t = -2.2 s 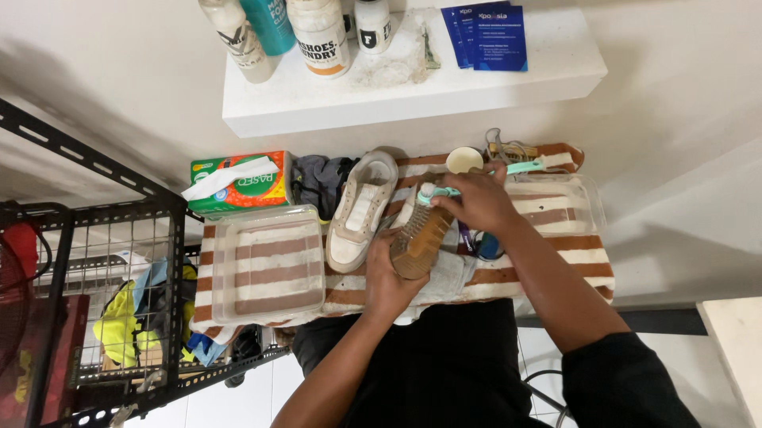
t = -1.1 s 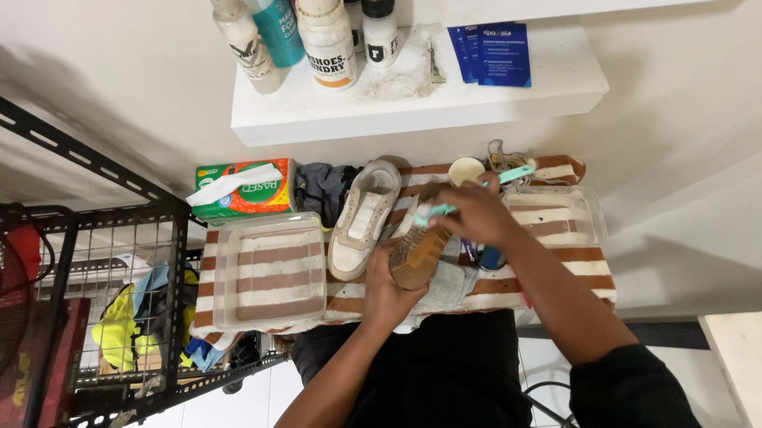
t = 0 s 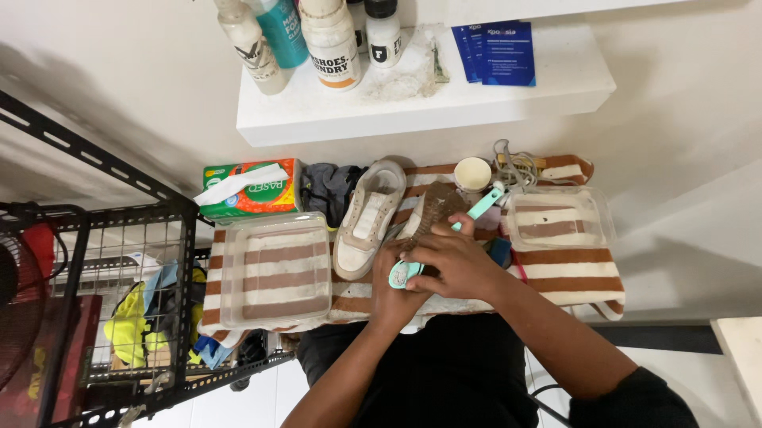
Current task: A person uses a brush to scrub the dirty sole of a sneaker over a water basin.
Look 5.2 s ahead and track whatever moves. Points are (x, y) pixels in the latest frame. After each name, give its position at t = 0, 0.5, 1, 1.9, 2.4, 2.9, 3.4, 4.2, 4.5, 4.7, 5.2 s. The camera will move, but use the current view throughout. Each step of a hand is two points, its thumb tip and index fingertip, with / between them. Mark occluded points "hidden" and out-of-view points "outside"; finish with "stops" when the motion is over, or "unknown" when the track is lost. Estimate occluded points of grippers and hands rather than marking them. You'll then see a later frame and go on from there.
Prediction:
mint green long-handled brush: (448, 232) (466, 214) (476, 213) (461, 229) (487, 204) (493, 199) (475, 197) (471, 196) (454, 214) (470, 202) (470, 204)
left hand: (434, 275)/(410, 250) (437, 277)/(407, 242) (436, 278)/(409, 237) (433, 276)/(412, 241) (434, 276)/(411, 238) (435, 278)/(413, 239) (435, 276)/(408, 237) stops
right hand: (399, 286)/(411, 263) (411, 264)/(428, 242) (420, 251)/(434, 233) (408, 270)/(425, 254) (434, 233)/(446, 217) (444, 220)/(457, 207) (427, 229)/(441, 215) (420, 234)/(433, 219) (408, 262)/(421, 245) (421, 241)/(436, 224) (421, 243)/(435, 224)

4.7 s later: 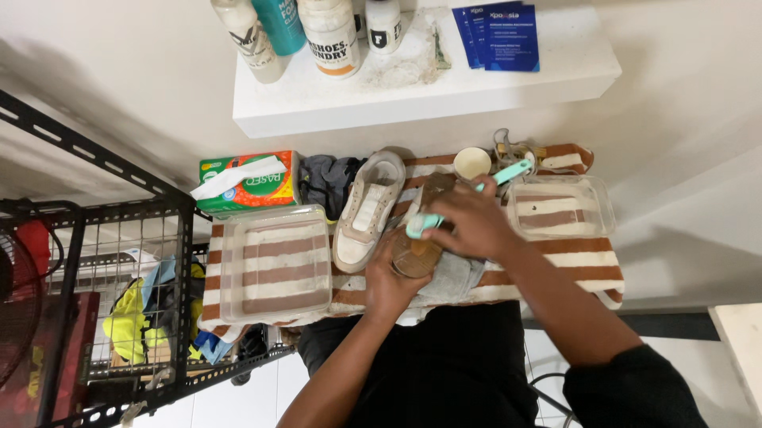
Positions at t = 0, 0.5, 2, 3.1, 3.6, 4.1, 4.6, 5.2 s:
mint green long-handled brush: (470, 195) (470, 197) (452, 221) (468, 212) (485, 186) (493, 175) (485, 173) (486, 186)
right hand: (421, 235)/(436, 218) (421, 237)/(435, 218) (403, 274)/(413, 251) (416, 255)/(435, 240) (433, 214)/(444, 201) (443, 201)/(454, 189) (436, 205)/(447, 192) (441, 214)/(453, 203)

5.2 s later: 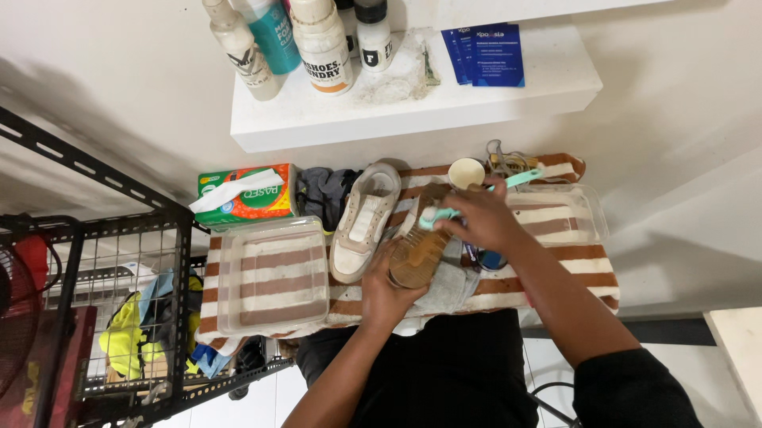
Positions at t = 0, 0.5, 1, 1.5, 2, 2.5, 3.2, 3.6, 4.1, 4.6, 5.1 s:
sneaker with brown rubber sole: (421, 240) (426, 232) (425, 231) (422, 235) (424, 238) (423, 242) (405, 244) (378, 240) (385, 238) (405, 249) (411, 253)
mint green long-handled brush: (480, 196) (458, 235) (455, 236) (463, 218) (468, 214) (470, 210) (501, 189) (457, 199) (469, 204) stops
light gray cloth: (446, 284) (446, 284) (446, 284) (446, 284) (446, 284) (446, 284) (446, 284) (446, 284) (432, 274) (469, 225) (418, 218)
left hand: (427, 280)/(401, 239) (427, 280)/(404, 241) (430, 281)/(403, 239) (429, 284)/(405, 240) (434, 285)/(403, 243) (434, 281)/(405, 241) (414, 293)/(377, 259) (393, 294)/(347, 263) (401, 289)/(357, 259) (415, 298)/(376, 268) (418, 290)/(388, 257)
right hand: (436, 223)/(448, 212) (408, 289)/(423, 269) (404, 295)/(420, 270) (411, 261)/(427, 241) (418, 250)/(431, 234) (422, 238)/(437, 225) (455, 175)/(469, 175) (433, 193)/(442, 177) (430, 252)/(433, 240) (498, 197)/(502, 187) (407, 212)/(420, 202)

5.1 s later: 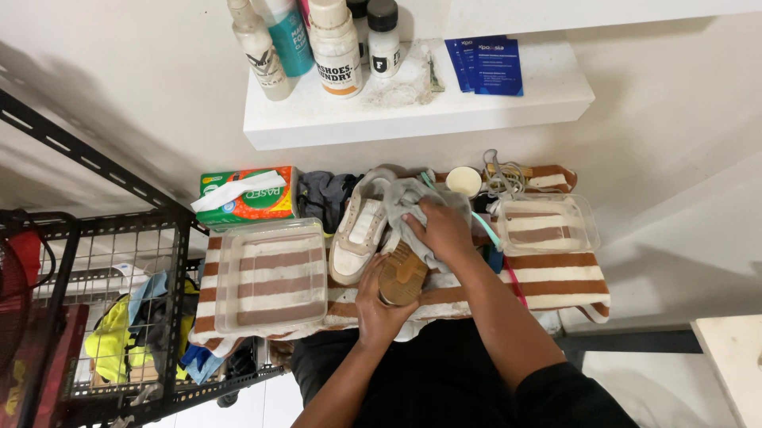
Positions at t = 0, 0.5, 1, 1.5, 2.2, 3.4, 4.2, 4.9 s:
sneaker with brown rubber sole: (411, 254) (410, 255) (415, 245) (412, 253) (408, 244) (414, 229) (418, 225) (420, 225)
mint green long-handled brush: (469, 208) (469, 208) (469, 208) (469, 208) hidden (572, 251) (563, 248) (476, 227)
light gray cloth: (424, 214) (410, 216) (402, 238) (431, 200) (451, 244) (451, 244) (451, 244) hidden
left hand: (417, 291)/(389, 258) (417, 294)/(392, 258) (417, 296)/(389, 263) (416, 298)/(390, 263) (412, 302)/(369, 263) (420, 270)/(388, 236) (425, 266)/(395, 231) (425, 266)/(397, 230)
right hand: (406, 215)/(419, 206) (402, 230)/(413, 215) (382, 276)/(397, 258) (426, 208)/(439, 189) (449, 212)/(451, 211) (564, 247)/(552, 238) (530, 233)/(531, 225) (426, 261)/(435, 252)

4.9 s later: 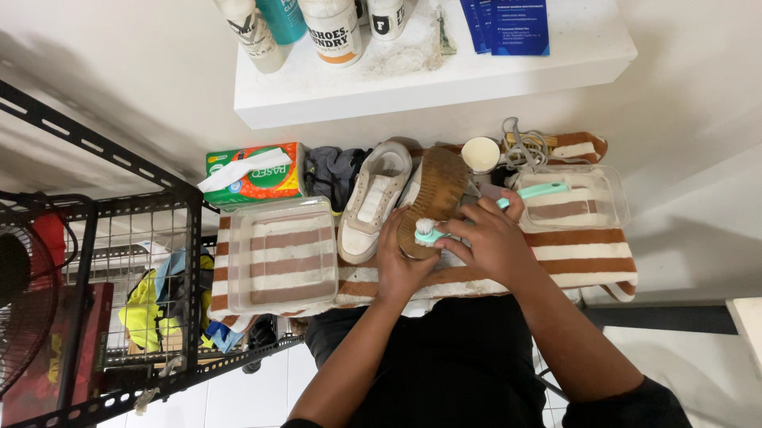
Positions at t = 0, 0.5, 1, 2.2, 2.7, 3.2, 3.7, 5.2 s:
mint green long-handled brush: (492, 208) (489, 204) (470, 215) (476, 210) (481, 205) (493, 195) (479, 201) (478, 194)
right hand: (438, 244)/(448, 234) (436, 244)/(447, 234) (415, 272)/(433, 257) (424, 265)/(440, 247) (425, 257)/(441, 241) (437, 237)/(455, 223) (427, 256)/(442, 238) (427, 247)/(442, 227)

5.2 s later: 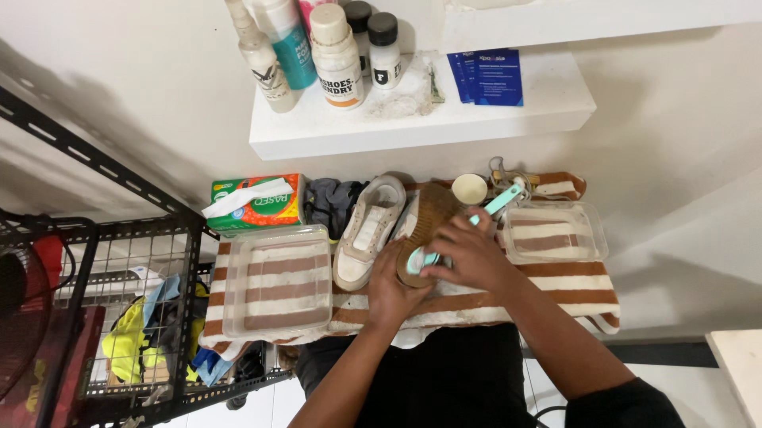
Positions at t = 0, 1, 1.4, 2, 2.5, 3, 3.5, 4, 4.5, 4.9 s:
mint green long-handled brush: (466, 225) (470, 217) (463, 218) (454, 220) (450, 240) (470, 228) (474, 228) (456, 242) (454, 248) (470, 228)
left hand: (435, 275)/(407, 240) (433, 281)/(404, 243) (434, 282)/(402, 246) (428, 279)/(405, 244) (425, 279)/(404, 244) (428, 280)/(403, 242) (430, 279)/(403, 242) (433, 287)/(404, 242) (434, 291)/(405, 244) (429, 286)/(405, 242)
right hand: (418, 273)/(432, 255) (416, 246)/(429, 233) (410, 256)/(422, 240) (404, 266)/(419, 252) (400, 300)/(415, 278) (422, 276)/(434, 258) (429, 270)/(443, 253) (405, 296)/(421, 276) (403, 304)/(421, 286) (414, 277)/(434, 261)

